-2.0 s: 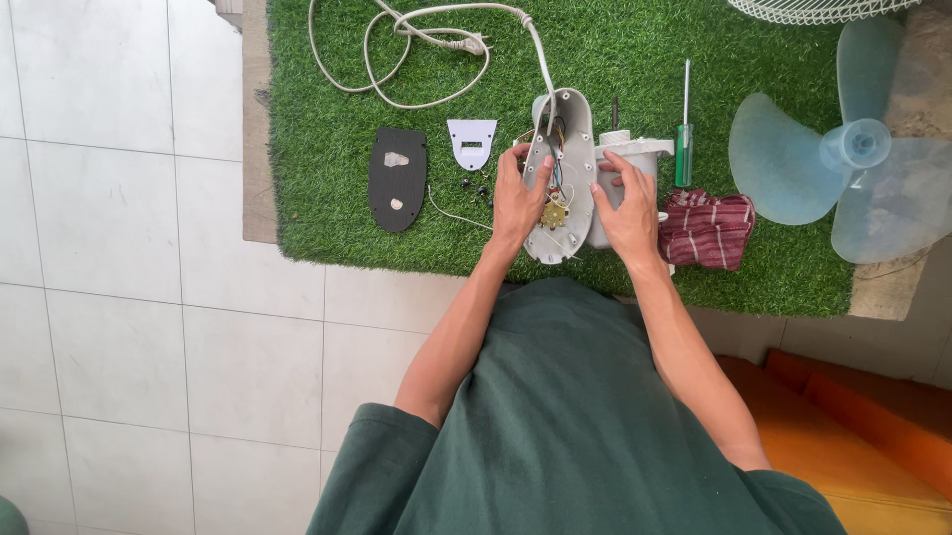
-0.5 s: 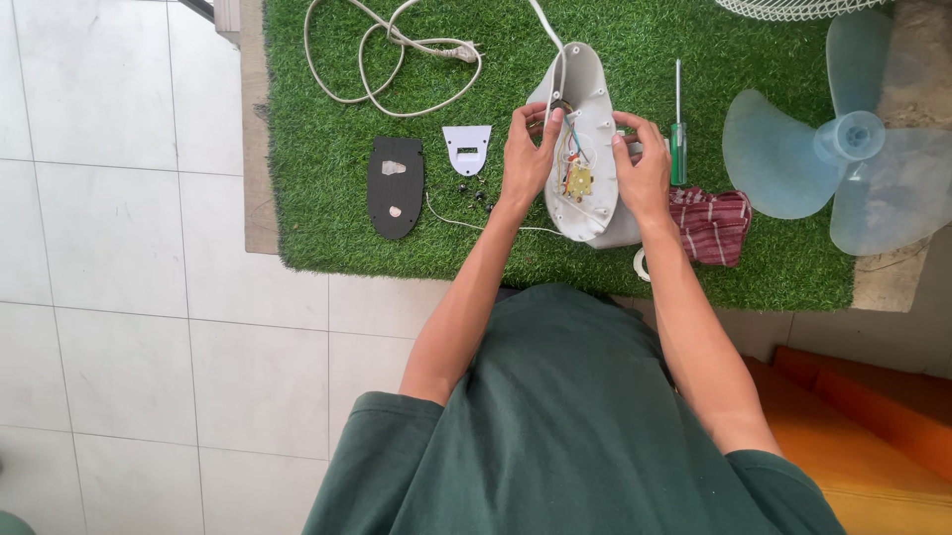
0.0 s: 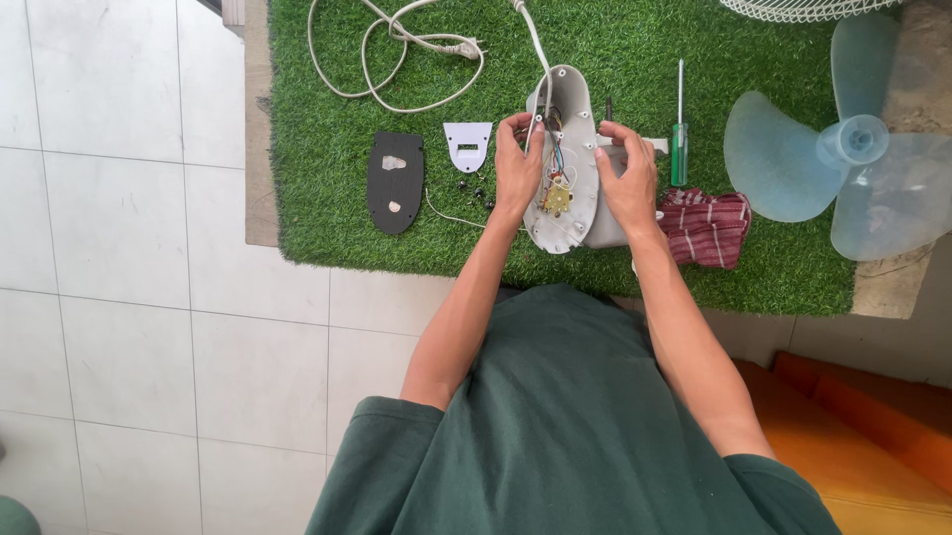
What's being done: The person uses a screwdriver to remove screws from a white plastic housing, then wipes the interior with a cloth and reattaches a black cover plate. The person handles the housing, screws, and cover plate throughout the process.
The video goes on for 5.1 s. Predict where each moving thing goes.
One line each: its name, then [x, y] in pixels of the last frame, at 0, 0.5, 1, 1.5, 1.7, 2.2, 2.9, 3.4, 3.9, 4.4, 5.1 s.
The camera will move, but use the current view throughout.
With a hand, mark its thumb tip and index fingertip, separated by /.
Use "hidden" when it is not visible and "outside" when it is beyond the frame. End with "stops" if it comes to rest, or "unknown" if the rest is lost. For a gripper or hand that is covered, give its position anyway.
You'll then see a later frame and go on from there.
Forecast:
white plastic fan motor housing: [573, 166] [571, 169] [571, 170] [570, 170] [567, 170] [569, 171] [568, 174] [565, 179] [569, 186] stops
black cover plate: [394, 181] [394, 181] [394, 176] [379, 161] [398, 174] [479, 176] [480, 179] [473, 182] [519, 172] [621, 200] [653, 210]
maroon plaid cloth: [705, 229] [705, 229] [705, 229] [705, 229] [705, 229] [705, 229] [705, 229] [705, 229] [705, 229] [704, 227] [762, 237]
left hand: [539, 126]/[528, 119] [499, 137]/[479, 124] [423, 193]/[377, 174] [401, 175]/[375, 170] [383, 184]/[409, 165] [462, 190]/[478, 184] [463, 197]/[479, 190] [455, 199]/[471, 193] [497, 192]/[514, 190] [587, 213]/[591, 191] [622, 217]/[619, 189]
right hand: [596, 153]/[604, 126] [598, 156]/[604, 132] [594, 173]/[597, 152] [585, 183]/[589, 158] [584, 182]/[586, 158] [584, 184]/[584, 162] [584, 186]/[584, 163] [583, 187]/[583, 166] [655, 189]/[657, 174] [682, 244]/[729, 219] [749, 261]/[804, 220]

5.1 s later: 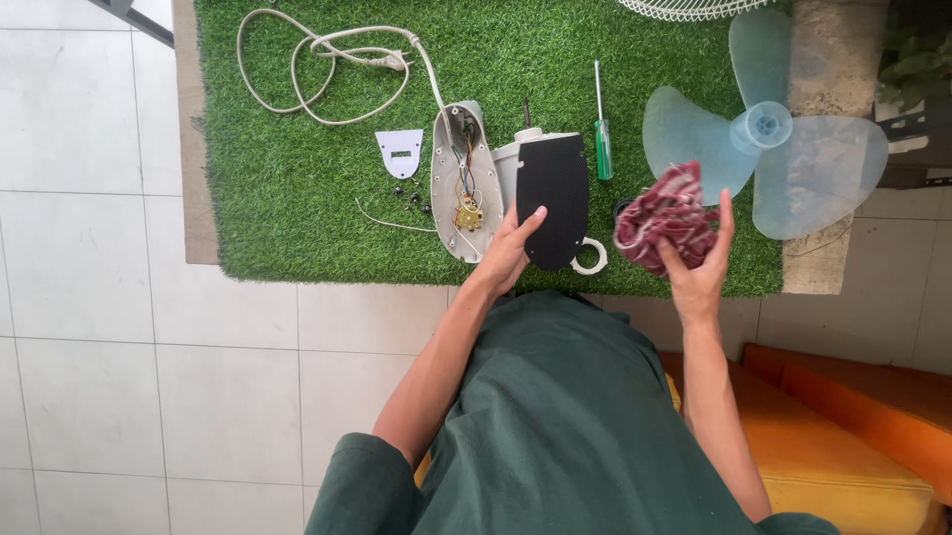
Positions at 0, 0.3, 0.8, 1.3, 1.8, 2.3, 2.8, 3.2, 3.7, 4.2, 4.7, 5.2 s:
black cover plate: [552, 201] [569, 225] [543, 194] [546, 213] [551, 214] [540, 194] [532, 191] [543, 197] [557, 212] [554, 209] [558, 214] [563, 214]
maroon plaid cloth: [663, 221] [597, 180] [562, 246] [571, 190] [564, 168] [554, 204] [576, 247] [594, 210] [577, 177] [585, 173] [583, 169] [587, 157]
left hand: [539, 212]/[540, 188] [542, 208]/[572, 202] [497, 200]/[521, 193] [516, 201]/[554, 200] [516, 203]/[545, 194] [505, 195]/[545, 191] [491, 191]/[531, 184] [504, 194]/[544, 191] [520, 199]/[559, 193] [513, 197]/[552, 189] [526, 204]/[559, 199] [526, 206]/[556, 199]
right hand: [660, 247]/[710, 204] [590, 204]/[623, 162] [562, 267]/[568, 222] [570, 203]/[588, 151] [567, 174]/[583, 131] [559, 221]/[565, 179] [580, 271]/[577, 232] [597, 228]/[603, 188] [580, 184]/[592, 143] [588, 175]/[621, 138] [587, 174]/[614, 135] [591, 160]/[612, 126]

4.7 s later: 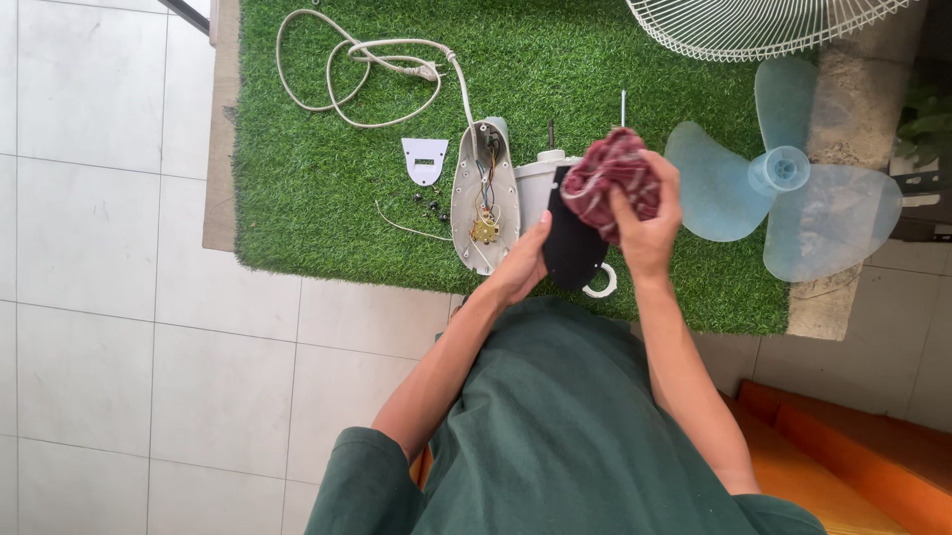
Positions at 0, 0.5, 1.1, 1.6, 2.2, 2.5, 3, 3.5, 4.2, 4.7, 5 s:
black cover plate: [576, 226] [580, 227] [558, 202] [549, 216] [548, 236] [560, 238] [561, 244] [546, 220] [563, 235] stops
maroon plaid cloth: [610, 183] [616, 172] [575, 242] [634, 241] [588, 231] [609, 208] [588, 204] [559, 273] [701, 242] [685, 241] [689, 243]
left hand: [545, 213]/[577, 211] [546, 215]/[574, 212] [520, 201]/[551, 196] [526, 202]/[541, 195] [538, 215]/[584, 215] [542, 220]/[582, 229] [538, 208]/[586, 213] [513, 199]/[573, 201] [551, 213]/[580, 214] [561, 228]/[573, 215] [561, 233]/[569, 214]
right hand: [611, 189]/[640, 154] [616, 176]/[641, 144] [575, 267]/[580, 229] [635, 251]/[663, 217] [586, 248]/[608, 212] [609, 222]/[635, 188] [587, 215]/[608, 179] [562, 294]/[561, 253] [699, 246]/[731, 223] [676, 251]/[705, 229] [663, 243]/[685, 221]

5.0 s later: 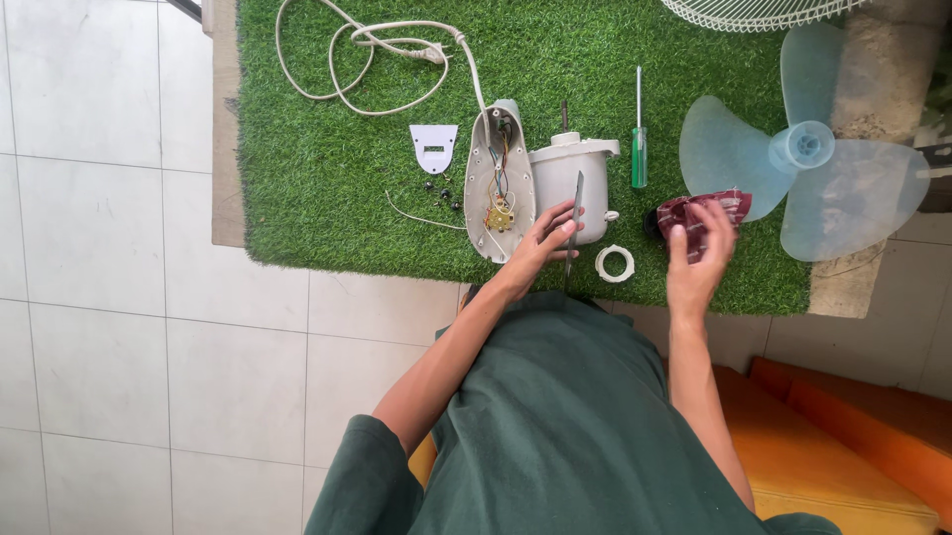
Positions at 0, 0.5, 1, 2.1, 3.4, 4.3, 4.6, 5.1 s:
black cover plate: [574, 229] [541, 226] [518, 227] [500, 212] [503, 211] [529, 207] stops
left hand: [568, 224]/[575, 203] [555, 240]/[527, 192] [495, 225]/[486, 203] [477, 209]/[468, 201] [483, 211]/[479, 185] [495, 223]/[492, 212] [497, 225]/[495, 214] [490, 220]/[494, 200]
right hand: [673, 231]/[695, 207] [565, 242]/[561, 224] [546, 233]/[546, 217] [525, 213]/[534, 199] [529, 210]/[540, 193] [438, 187]/[433, 187] [462, 187]/[457, 186] [468, 191]/[469, 194]

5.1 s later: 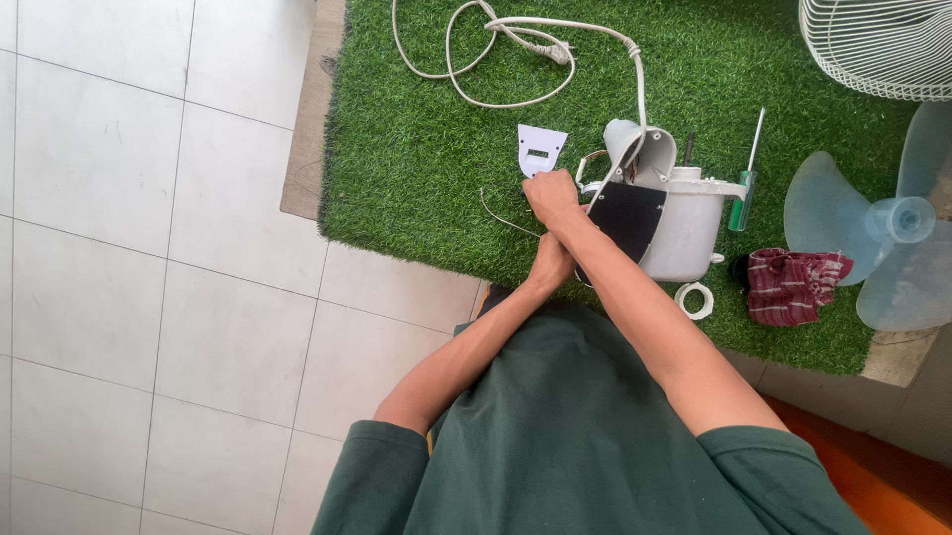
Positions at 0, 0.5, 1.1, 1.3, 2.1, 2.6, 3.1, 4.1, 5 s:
left hand: [583, 234]/[588, 212] [580, 238]/[574, 225] [596, 221]/[589, 188] [594, 212]/[590, 188] [593, 214]/[590, 192] [594, 212]/[592, 192] [593, 211]/[591, 192] [595, 211]/[593, 192] [596, 199]/[590, 194]
right hand: [538, 191]/[538, 193] [531, 195]/[529, 190] [602, 208]/[603, 191] [611, 212]/[615, 200] [607, 208]/[610, 198] [607, 208]/[610, 197] [607, 207]/[608, 197] [603, 204]/[627, 183] [608, 200]/[613, 186]

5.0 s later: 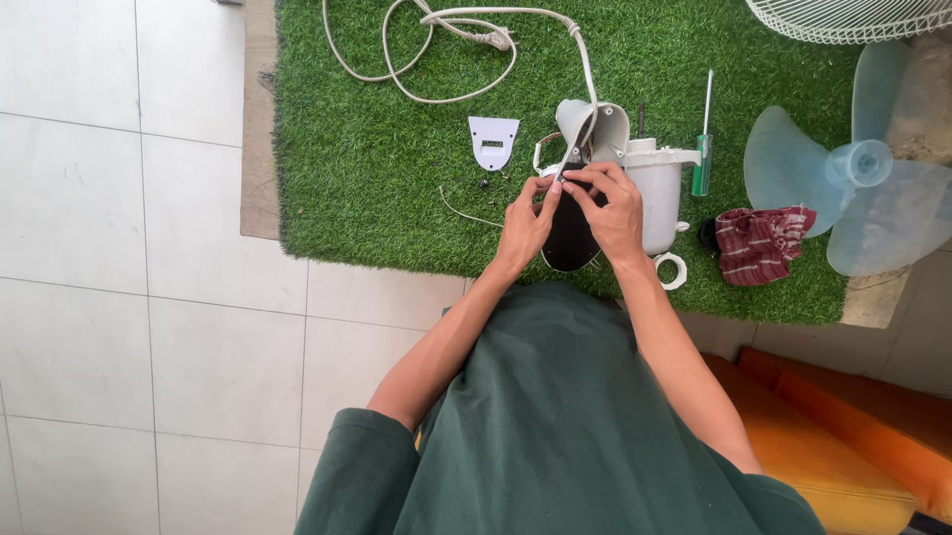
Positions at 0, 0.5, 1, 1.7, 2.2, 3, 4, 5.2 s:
green-handled screwdriver: [704, 146] [704, 146] [704, 146] [704, 146] [704, 146] [699, 150] [664, 238] [646, 242]
right hand: [567, 187]/[570, 173] [565, 187]/[568, 178] [567, 189]/[570, 173] [569, 193]/[584, 177] [583, 194]/[588, 182] [681, 177]/[708, 158] [670, 258]/[669, 233] [638, 256]/[651, 231]

